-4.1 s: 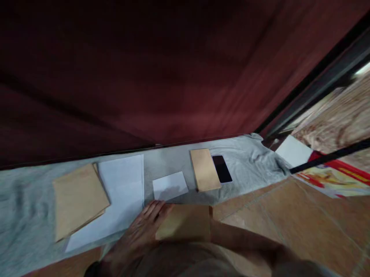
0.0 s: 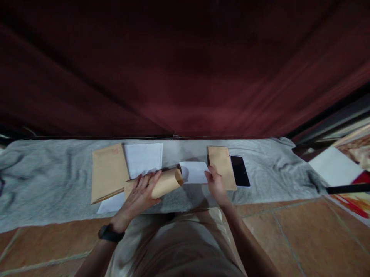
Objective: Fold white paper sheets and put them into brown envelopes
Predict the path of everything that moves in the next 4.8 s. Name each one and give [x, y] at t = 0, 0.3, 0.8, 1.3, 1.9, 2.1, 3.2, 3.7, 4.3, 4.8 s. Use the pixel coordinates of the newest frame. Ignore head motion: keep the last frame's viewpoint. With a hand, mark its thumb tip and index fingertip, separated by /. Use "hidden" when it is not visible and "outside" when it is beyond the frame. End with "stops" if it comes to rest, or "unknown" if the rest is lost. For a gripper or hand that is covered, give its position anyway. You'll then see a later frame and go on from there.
brown envelope: [155, 185] [160, 183] [161, 185] [165, 188] [166, 187] [166, 187] [167, 184] [173, 183] [183, 168] [181, 169]
folded white paper sheet: [194, 172] [202, 175] [201, 181] [203, 179] [203, 178] [201, 179] [202, 182] [200, 179] hidden hidden
left hand: [158, 196]/[160, 171] [161, 195]/[164, 171] [163, 199]/[169, 173] [165, 202]/[172, 174] [167, 202]/[173, 173] [167, 203]/[174, 173] [168, 198]/[176, 173] [174, 196]/[183, 172] [176, 185]/[168, 171] [183, 178]/[181, 177]
right hand: [206, 173]/[202, 171] [218, 175]/[212, 173] [213, 176]/[211, 181] [214, 174]/[208, 173] [214, 173]/[209, 172] [208, 176]/[205, 175] [211, 179]/[208, 182] [199, 186]/[199, 193] [203, 178]/[201, 184] [199, 179]/[196, 184]

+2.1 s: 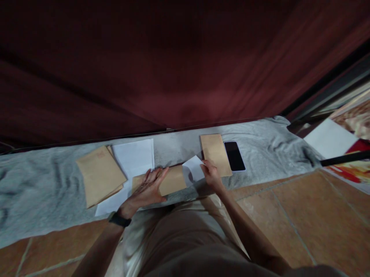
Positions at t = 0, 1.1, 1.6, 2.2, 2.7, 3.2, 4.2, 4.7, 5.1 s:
brown envelope: [161, 182] [161, 179] [167, 178] [174, 162] [173, 163] [174, 159] [180, 154] stops
left hand: [164, 197]/[167, 168] [165, 193]/[168, 168] [170, 190]/[175, 166] [169, 179]/[159, 167] [177, 172]/[175, 171] [176, 169]/[174, 167] [177, 178]/[175, 165] [176, 178]/[179, 168] [174, 179]/[179, 170]
right hand: [201, 166]/[198, 166] [204, 169]/[202, 172] [193, 177]/[194, 184] [195, 169]/[195, 175] [192, 171]/[191, 175] [190, 169]/[190, 174] [185, 183]/[182, 180] [190, 174]/[186, 167] [189, 175]/[184, 170]

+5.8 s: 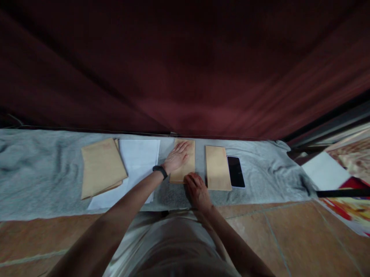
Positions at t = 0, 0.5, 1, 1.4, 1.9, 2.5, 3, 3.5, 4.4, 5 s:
left hand: [188, 156]/[191, 147] [192, 153]/[195, 145] [192, 161]/[196, 153] [190, 174]/[195, 165] [182, 185]/[186, 177] [179, 181]/[183, 179] [174, 186]/[183, 179] [175, 192]/[181, 180] [193, 180]/[193, 167] [193, 161]/[194, 152]
right hand: [189, 186]/[184, 177] [188, 185]/[185, 176] [189, 185]/[184, 177] [192, 187]/[186, 178] [192, 185]/[186, 179] [190, 181]/[188, 180] [190, 182]/[186, 177] [180, 193]/[181, 180] [188, 194]/[189, 182] [189, 194]/[189, 181]

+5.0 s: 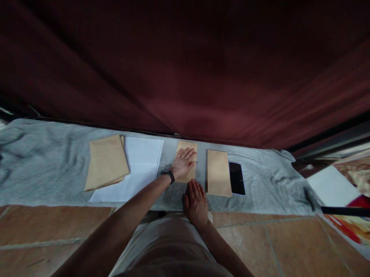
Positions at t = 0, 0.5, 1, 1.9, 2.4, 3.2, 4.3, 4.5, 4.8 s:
brown envelope: [186, 161] [184, 161] [185, 161] [185, 162] [186, 158] [181, 166] stops
left hand: [194, 163]/[196, 154] [195, 158]/[197, 150] [190, 173]/[196, 165] [175, 180]/[175, 167] [182, 178]/[182, 167] [173, 183]/[171, 176] [191, 160]/[194, 152] [191, 164]/[194, 155] [191, 173]/[195, 163]
right hand: [187, 196]/[189, 183] [188, 196]/[188, 183] [187, 196]/[189, 183] [182, 195]/[181, 181] [187, 186]/[186, 174] [179, 190]/[176, 192] [188, 201]/[181, 193] stops

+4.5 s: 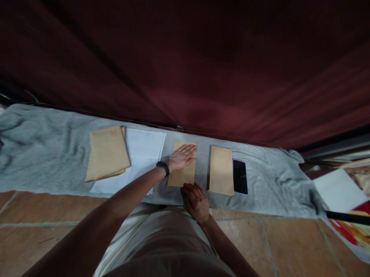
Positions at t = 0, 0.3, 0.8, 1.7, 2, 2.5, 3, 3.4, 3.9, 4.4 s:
left hand: [194, 160]/[197, 151] [193, 169]/[197, 159] [189, 188]/[196, 178] [185, 204]/[191, 188] [185, 203]/[191, 188] [185, 203]/[192, 188] [184, 203]/[191, 188] [184, 203]/[191, 188] [185, 204]/[191, 188] [181, 205]/[186, 188]
right hand: [189, 197]/[182, 189] [189, 197]/[181, 190] [190, 198]/[183, 197] [185, 164]/[186, 153] [185, 160]/[190, 149] [185, 162]/[188, 152] [174, 159]/[176, 148] [183, 152]/[189, 142] [188, 160]/[192, 150] [186, 181]/[185, 169]

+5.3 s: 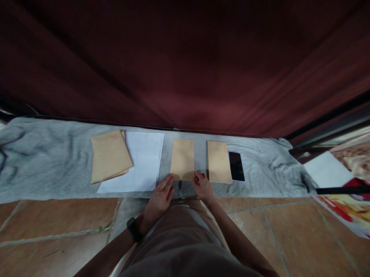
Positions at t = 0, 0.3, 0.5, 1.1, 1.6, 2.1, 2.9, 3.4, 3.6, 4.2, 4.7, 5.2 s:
brown envelope: [183, 159] [182, 159] [183, 158] [202, 154] [222, 161] [220, 160] stops
left hand: [173, 190]/[176, 177] [172, 186]/[174, 173] [173, 183]/[172, 172] [198, 174]/[197, 172] [215, 176]/[212, 173] [213, 177]/[211, 175] [208, 179]/[209, 171] [208, 179]/[209, 169] [208, 179]/[209, 169] [208, 182]/[212, 174] [205, 183]/[209, 174] [186, 182]/[190, 179]
right hand: [194, 179]/[192, 173] [192, 177]/[193, 175] [192, 174]/[194, 174] [215, 174]/[215, 174] [234, 177]/[232, 178] [232, 181]/[231, 181] [232, 179]/[231, 182] [231, 179]/[231, 181] [231, 179]/[231, 182] [230, 179]/[230, 182] [234, 180]/[234, 181] [199, 184]/[196, 182]

